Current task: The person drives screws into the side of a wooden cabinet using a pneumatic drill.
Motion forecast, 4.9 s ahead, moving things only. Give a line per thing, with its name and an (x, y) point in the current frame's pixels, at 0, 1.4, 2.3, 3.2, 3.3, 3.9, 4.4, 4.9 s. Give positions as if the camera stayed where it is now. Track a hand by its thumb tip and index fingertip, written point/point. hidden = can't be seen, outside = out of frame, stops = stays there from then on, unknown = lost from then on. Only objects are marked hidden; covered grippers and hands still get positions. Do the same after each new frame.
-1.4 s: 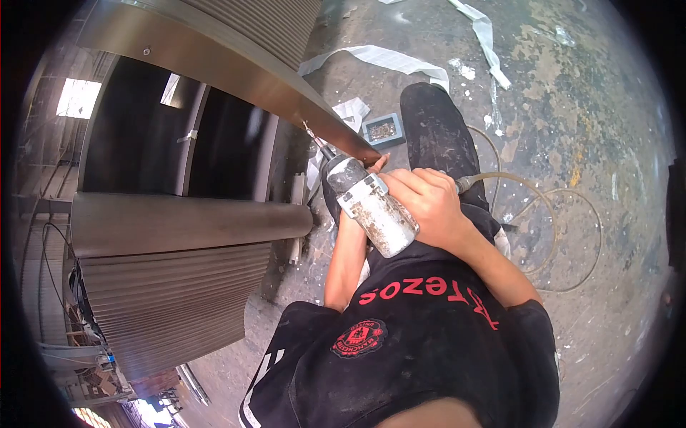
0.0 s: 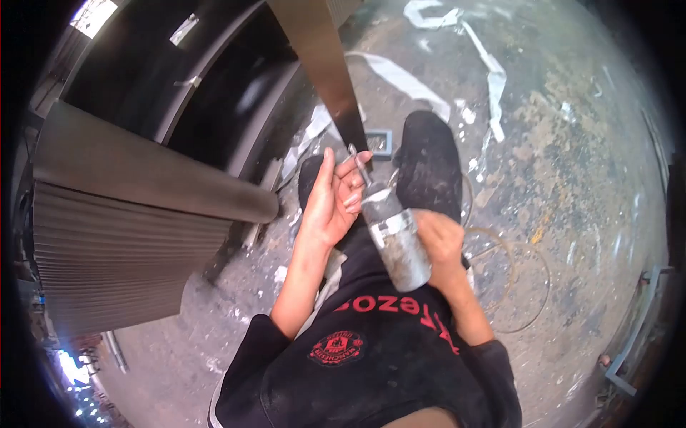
silver pneumatic drill: (393, 235) (439, 195) (452, 198) (410, 198) (410, 196) (406, 195) (403, 195) (399, 197)
fluted cabinet door with bronze edge: (319, 59) (319, 59) (332, 47) (341, 57) (341, 55) (340, 58) stops
small metal screw: hidden (343, 93) (386, 102) (342, 117) stops
left hand: (328, 153)/(367, 160) (346, 96)/(372, 99) (356, 177)/(366, 170) (356, 169)/(367, 166) stops
right hand: (400, 246)/(406, 222) (438, 189)/(432, 162) (450, 195)/(454, 173) (426, 203)/(417, 176) (425, 202)/(416, 175) (422, 199)/(413, 170) (418, 201)/(409, 171) (416, 207)/(407, 177)

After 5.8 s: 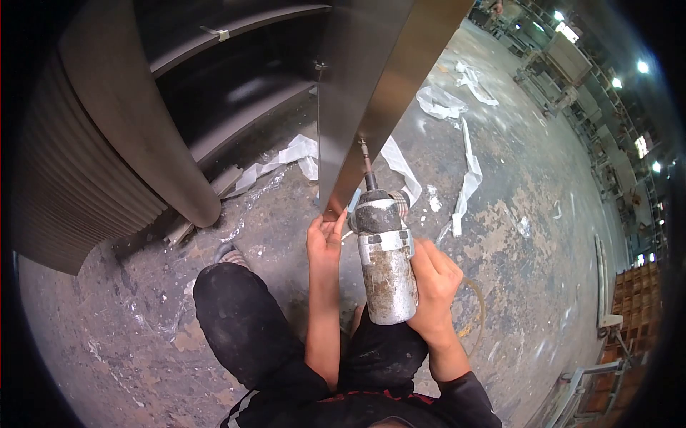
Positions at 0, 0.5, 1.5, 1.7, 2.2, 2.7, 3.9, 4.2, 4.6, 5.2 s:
silver pneumatic drill: (385, 253) (388, 251) (382, 249) (380, 247) (378, 245) (376, 246) (575, 195) (586, 187) (566, 178) (549, 150)
fluted cabinet door with bronze edge: (360, 96) (360, 99) (378, 62) (377, 56) (366, 70) (367, 76) outside outside outside outside
left hand: (321, 217)/(333, 214) (322, 216)/(329, 216) (324, 219)/(333, 216) (323, 220)/(333, 219) (325, 217)/(336, 214) (327, 215)/(337, 217) (456, 36)/outside unknown
right hand: (391, 267)/(402, 243) (393, 269)/(403, 239) (390, 271)/(401, 240) (391, 271)/(402, 242) (389, 264)/(399, 238) (388, 264)/(398, 241) (548, 182)/(566, 172) (572, 189)/(588, 172) (551, 190)/(570, 157) (535, 184)/(558, 145)

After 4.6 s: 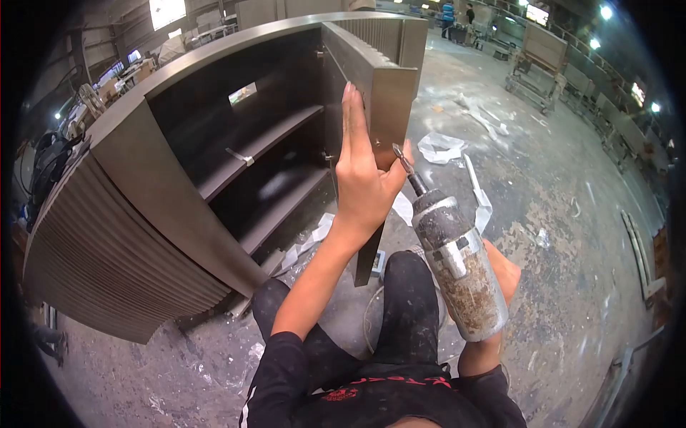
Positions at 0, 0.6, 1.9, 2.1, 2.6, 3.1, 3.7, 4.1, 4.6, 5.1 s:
silver pneumatic drill: (458, 262) (430, 258) (442, 314) (407, 332) (373, 327) (372, 324) stops
fluted cabinet door with bronze edge: (370, 134) (367, 132) (360, 173) (360, 173) (356, 220) stops
left hand: (402, 142)/(352, 87) (408, 140)/(351, 89) (360, 225)/(337, 194) (341, 291)/(346, 292) (353, 281)/(362, 284) stops
right hand: (448, 272)/(461, 249) (425, 278)/(442, 253) (439, 324)/(444, 316) (411, 344)/(417, 333) (387, 333)/(384, 316) (391, 326)/(384, 313) stops

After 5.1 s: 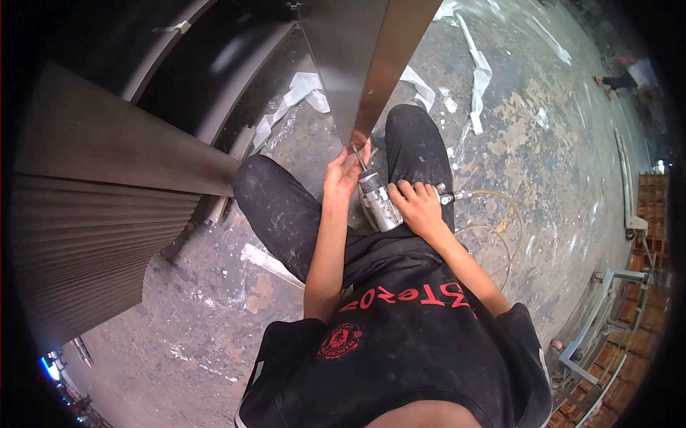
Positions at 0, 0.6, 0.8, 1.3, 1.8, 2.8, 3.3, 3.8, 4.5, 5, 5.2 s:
silver pneumatic drill: (379, 202) (381, 205) (385, 204) (383, 202) (386, 206) (423, 205) (454, 168) (408, 185) stops
fluted cabinet door with bronze edge: (360, 53) (354, 55) (353, 68) (378, 57) outside outside (179, 64) hidden hidden hidden hidden
left hand: (342, 147)/(355, 144) (349, 141)/(360, 137) (348, 141)/(361, 137) (345, 141)/(359, 136) (351, 149)/(362, 141) (270, 151)/(276, 142) (190, 156)/(193, 144) (337, 38)/(339, 38) unknown
right hand: (400, 200)/(392, 186) (401, 202)/(390, 188) (405, 202)/(395, 188) (406, 202)/(396, 187) (403, 205)/(396, 192) (440, 216)/(442, 202) (457, 183)/(464, 168) (427, 174)/(421, 161) (510, 411)/(505, 410) unknown

